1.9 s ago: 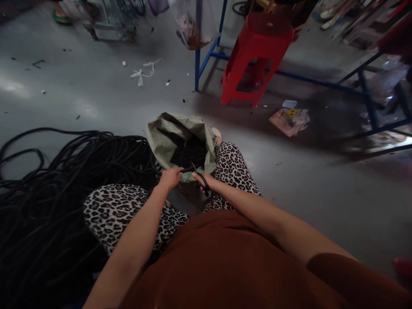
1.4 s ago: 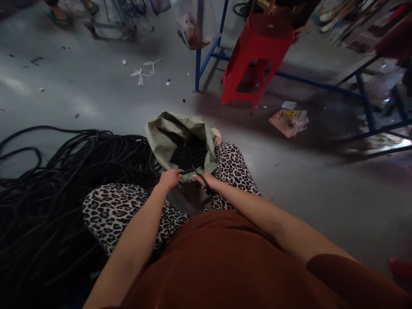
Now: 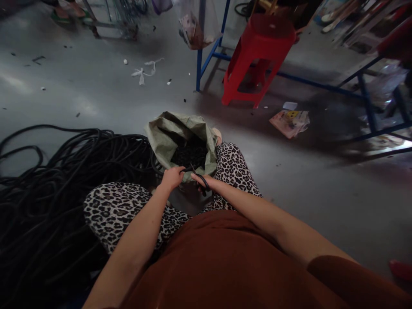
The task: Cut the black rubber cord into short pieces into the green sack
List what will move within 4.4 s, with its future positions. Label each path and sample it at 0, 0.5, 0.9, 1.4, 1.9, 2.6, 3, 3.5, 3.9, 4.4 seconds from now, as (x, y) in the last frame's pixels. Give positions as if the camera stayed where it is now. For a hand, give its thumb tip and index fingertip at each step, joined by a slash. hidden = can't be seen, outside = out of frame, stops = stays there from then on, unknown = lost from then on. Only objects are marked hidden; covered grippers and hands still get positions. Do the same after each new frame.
black-handled scissors: (200, 177) (200, 176) (200, 176) (199, 176) (199, 177) (201, 176) (202, 172) (202, 172) stops
long black rubber cord: (185, 170) (186, 171) (186, 171) (187, 172) (187, 170) (187, 173) (186, 171) (190, 177) (177, 178) (183, 180)
left hand: (184, 172)/(185, 168) (184, 174)/(186, 170) (184, 174)/(186, 171) (184, 174)/(186, 170) (184, 173)/(187, 169) (184, 175)/(187, 172) (184, 174)/(185, 170) (191, 180)/(194, 176) (162, 167)/(158, 164) (176, 181)/(178, 175)
right hand: (191, 174)/(195, 184) (192, 173)/(196, 185) (192, 174)/(195, 185) (191, 175)/(197, 186) (191, 175)/(197, 185) (192, 176)/(199, 183) (195, 173)/(198, 179) (194, 174)/(195, 177) stops

